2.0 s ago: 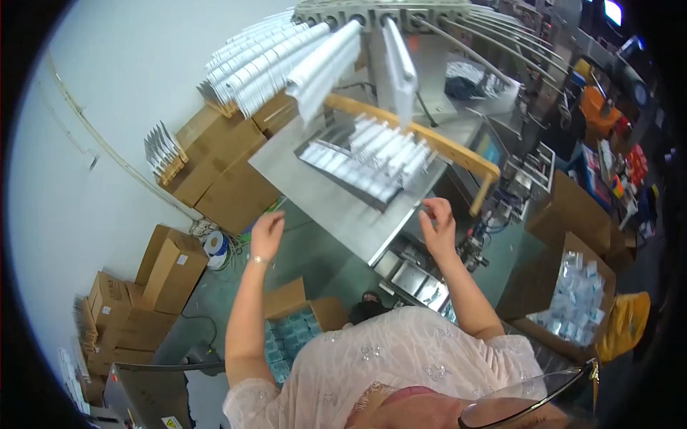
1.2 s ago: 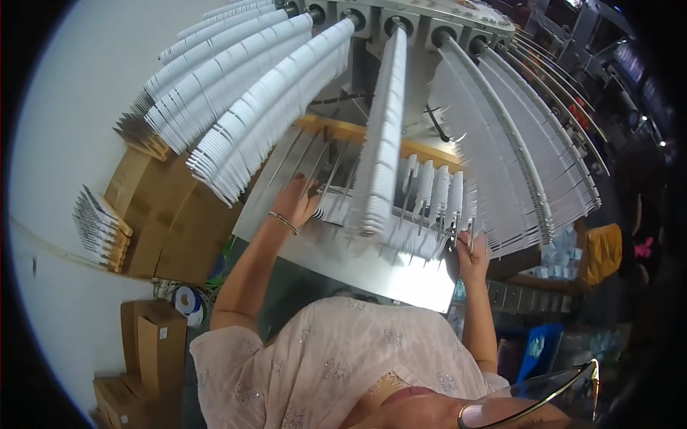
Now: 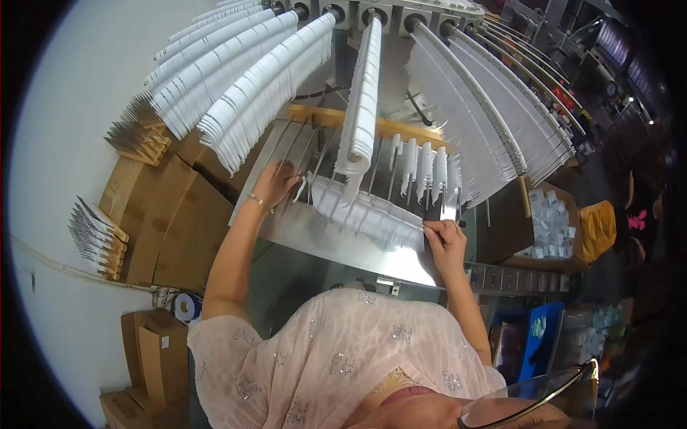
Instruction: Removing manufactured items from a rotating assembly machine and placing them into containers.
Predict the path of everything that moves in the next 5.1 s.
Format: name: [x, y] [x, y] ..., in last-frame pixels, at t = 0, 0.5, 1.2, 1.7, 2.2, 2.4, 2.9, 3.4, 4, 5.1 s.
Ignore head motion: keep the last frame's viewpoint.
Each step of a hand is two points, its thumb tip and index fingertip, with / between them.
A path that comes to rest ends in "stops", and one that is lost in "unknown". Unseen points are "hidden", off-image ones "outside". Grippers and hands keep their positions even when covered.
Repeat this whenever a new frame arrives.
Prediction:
long thin metal rod: [367, 197] [426, 235] [543, 291] [599, 193] [586, 139] [578, 136] [551, 101] stops
row of white floss picks: [366, 212] [433, 238] [545, 304] [600, 206] [574, 139] [566, 138] [535, 98] [530, 97] [529, 94] [524, 90]
left hand: [297, 173]/[296, 171] [355, 202]/[356, 196] [521, 238]/[523, 236] [558, 126]/[577, 113] [514, 292]/[536, 298] [481, 285]/[507, 301] [312, 327]/[301, 342] unknown
right hand: [430, 230]/[431, 225] [504, 256]/[497, 251] [573, 344]/[565, 341] [623, 271]/[620, 258] [621, 183]/[614, 175] [622, 195]/[616, 186] [605, 159]/[598, 150] [606, 160]/[597, 151] [608, 159]/[596, 155] [610, 165]/[592, 160]

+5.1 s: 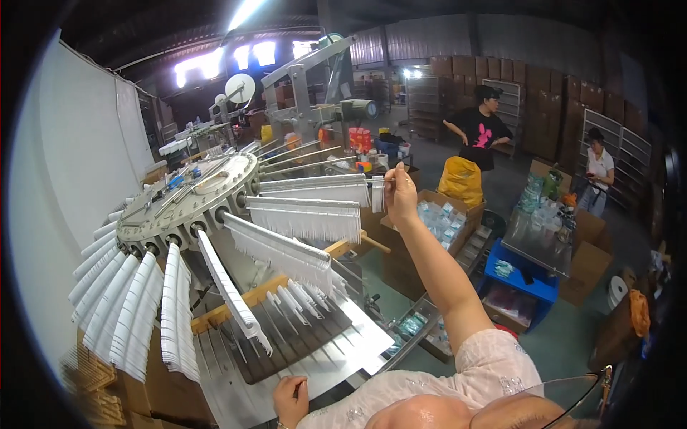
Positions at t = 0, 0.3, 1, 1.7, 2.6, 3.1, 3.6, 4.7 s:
long thin metal rod: [338, 179] [361, 176] [377, 179] [435, 322] [441, 345] [388, 343] [346, 364] [339, 371]
left hand: [306, 381]/[305, 380] [307, 379]/[305, 378] [303, 382]/[301, 381] [388, 342]/[392, 334] [413, 347]/[416, 341] [390, 343]/[398, 345] [290, 328]/[293, 325] [292, 305]/[286, 305]
right hand: [404, 163]/[392, 176] [425, 158]/[413, 170] [444, 164]/[433, 175] [498, 307]/[491, 315] [495, 338]/[485, 339] [384, 402]/[384, 392] [396, 410]/[387, 405] [404, 414]/[393, 412]

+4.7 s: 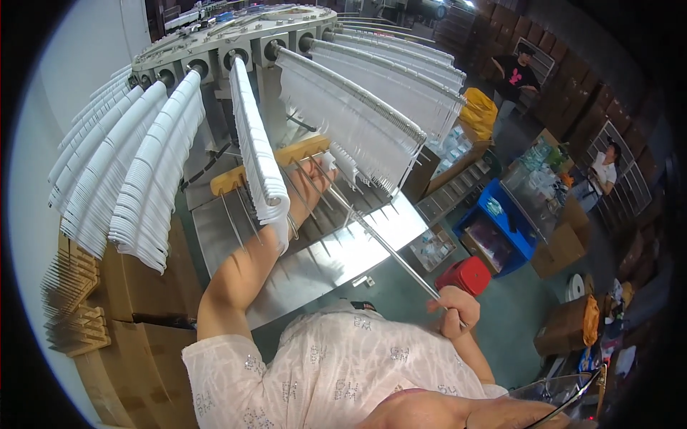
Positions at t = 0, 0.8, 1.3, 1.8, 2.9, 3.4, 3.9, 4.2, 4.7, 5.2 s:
long thin metal rod: [389, 249] [412, 237] [410, 222] [417, 209] [428, 210] [436, 223] [474, 247] [491, 196] [500, 140] [499, 168]
row of white floss picks: hidden [404, 235] [387, 206] [421, 215] [435, 220] [439, 235] [476, 251] [493, 200] [500, 145] [495, 166]
left hand: [334, 171]/[325, 171] [366, 231]/[362, 211] [348, 178]/[351, 184] [326, 156]/[334, 157] [362, 188]/[360, 148] [379, 208]/[393, 170] [419, 244]/[409, 250] [455, 209]/[451, 220] [510, 188]/[509, 190] [519, 189]/[521, 187]
right hand: [451, 304]/[440, 301] [458, 284]/[451, 281] [440, 255]/[436, 249] [465, 260]/[460, 259] [496, 262]/[487, 259] [497, 277]/[495, 270] [533, 244]/[531, 237] [542, 205]/[542, 203] [508, 192]/[509, 189] [521, 200]/[523, 197]

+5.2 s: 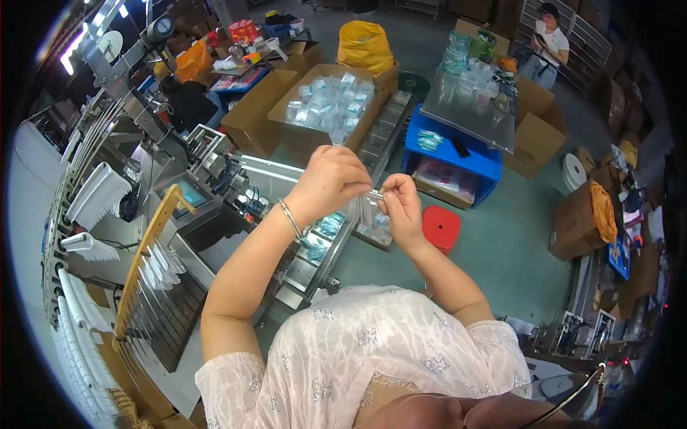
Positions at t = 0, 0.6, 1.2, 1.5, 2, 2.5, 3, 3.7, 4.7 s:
long thin metal rod: [311, 177] [313, 174] [323, 165] [335, 170] [314, 156] [251, 126] [177, 86] [113, 141] [117, 144]
row of white floss picks: [301, 180] [307, 182] [325, 176] [335, 181] [315, 172] [251, 140] [181, 100] [112, 158] [112, 159]
left hand: [364, 188]/[366, 182] [360, 183]/[360, 174] [244, 143]/[244, 133] [253, 164]/[258, 156] [233, 173]/[239, 163] [179, 154]/[182, 148] [127, 137]/[113, 119] [213, 261]/[204, 245] [227, 322]/[227, 318]
right hand: [387, 194]/[387, 187] [394, 190]/[394, 184] [412, 181]/[411, 173] [437, 166]/[433, 162] [402, 127]/[396, 125] [344, 83]/[334, 92] [255, 41]/[243, 48] [152, 84]/[151, 96] [157, 82]/[155, 102]

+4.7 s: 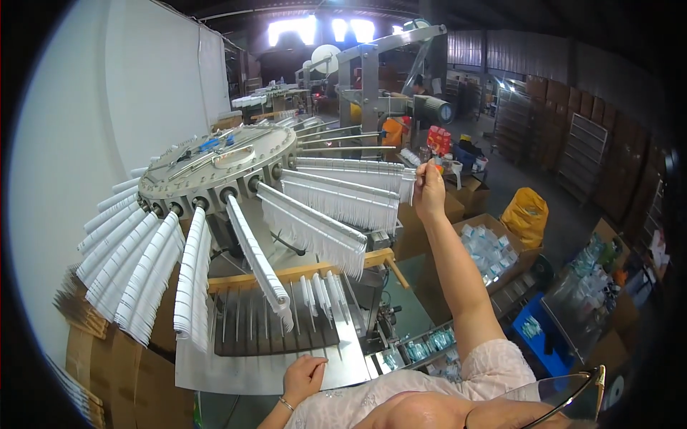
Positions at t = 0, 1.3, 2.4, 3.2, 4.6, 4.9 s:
long thin metal rod: [365, 166] [439, 320] [349, 376] [356, 379] [353, 388] [359, 386]
left hand: [323, 365]/[326, 362] [439, 319]/[434, 300] [310, 279]/[312, 281] [313, 287]/[324, 282] [320, 287]/[328, 285] [315, 290]/[325, 288]
right hand: [436, 159]/[423, 171] [462, 355]/[467, 337] [377, 428]/[375, 420] [382, 428]/[379, 423] outside/[377, 425] outside

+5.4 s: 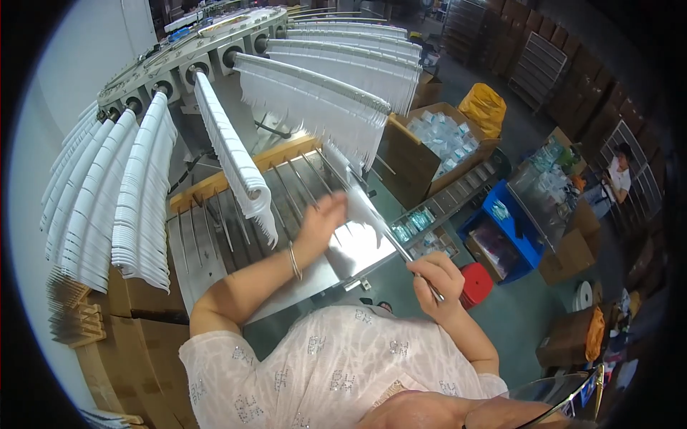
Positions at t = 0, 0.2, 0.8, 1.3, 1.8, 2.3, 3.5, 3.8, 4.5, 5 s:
long thin metal rod: [393, 238] [406, 243] [392, 223] [414, 231] [410, 215] [410, 217] [476, 133] [483, 160] [480, 160] [467, 132]
row of white floss picks: [360, 204] [408, 259] [364, 195] [414, 231] [409, 221] [436, 243] [476, 136] [481, 166] [477, 170] [469, 135]
left hand: [342, 209]/[349, 199] [325, 181]/[333, 175] [329, 167]/[338, 173] [342, 183]/[338, 163] [355, 204]/[359, 168] [387, 232]/[401, 194] [486, 186]/[489, 189] [440, 140]/[442, 126] [431, 139]/[431, 134] [426, 123]/[424, 119]
right hand: [422, 272]/[415, 266] [450, 298]/[446, 294] [416, 259]/[417, 250] [454, 275]/[453, 270] [465, 269]/[461, 264] [495, 270]/[493, 265] [489, 193]/[487, 189] [524, 195]/[520, 192] [528, 168]/[523, 168] [506, 131]/[501, 132]

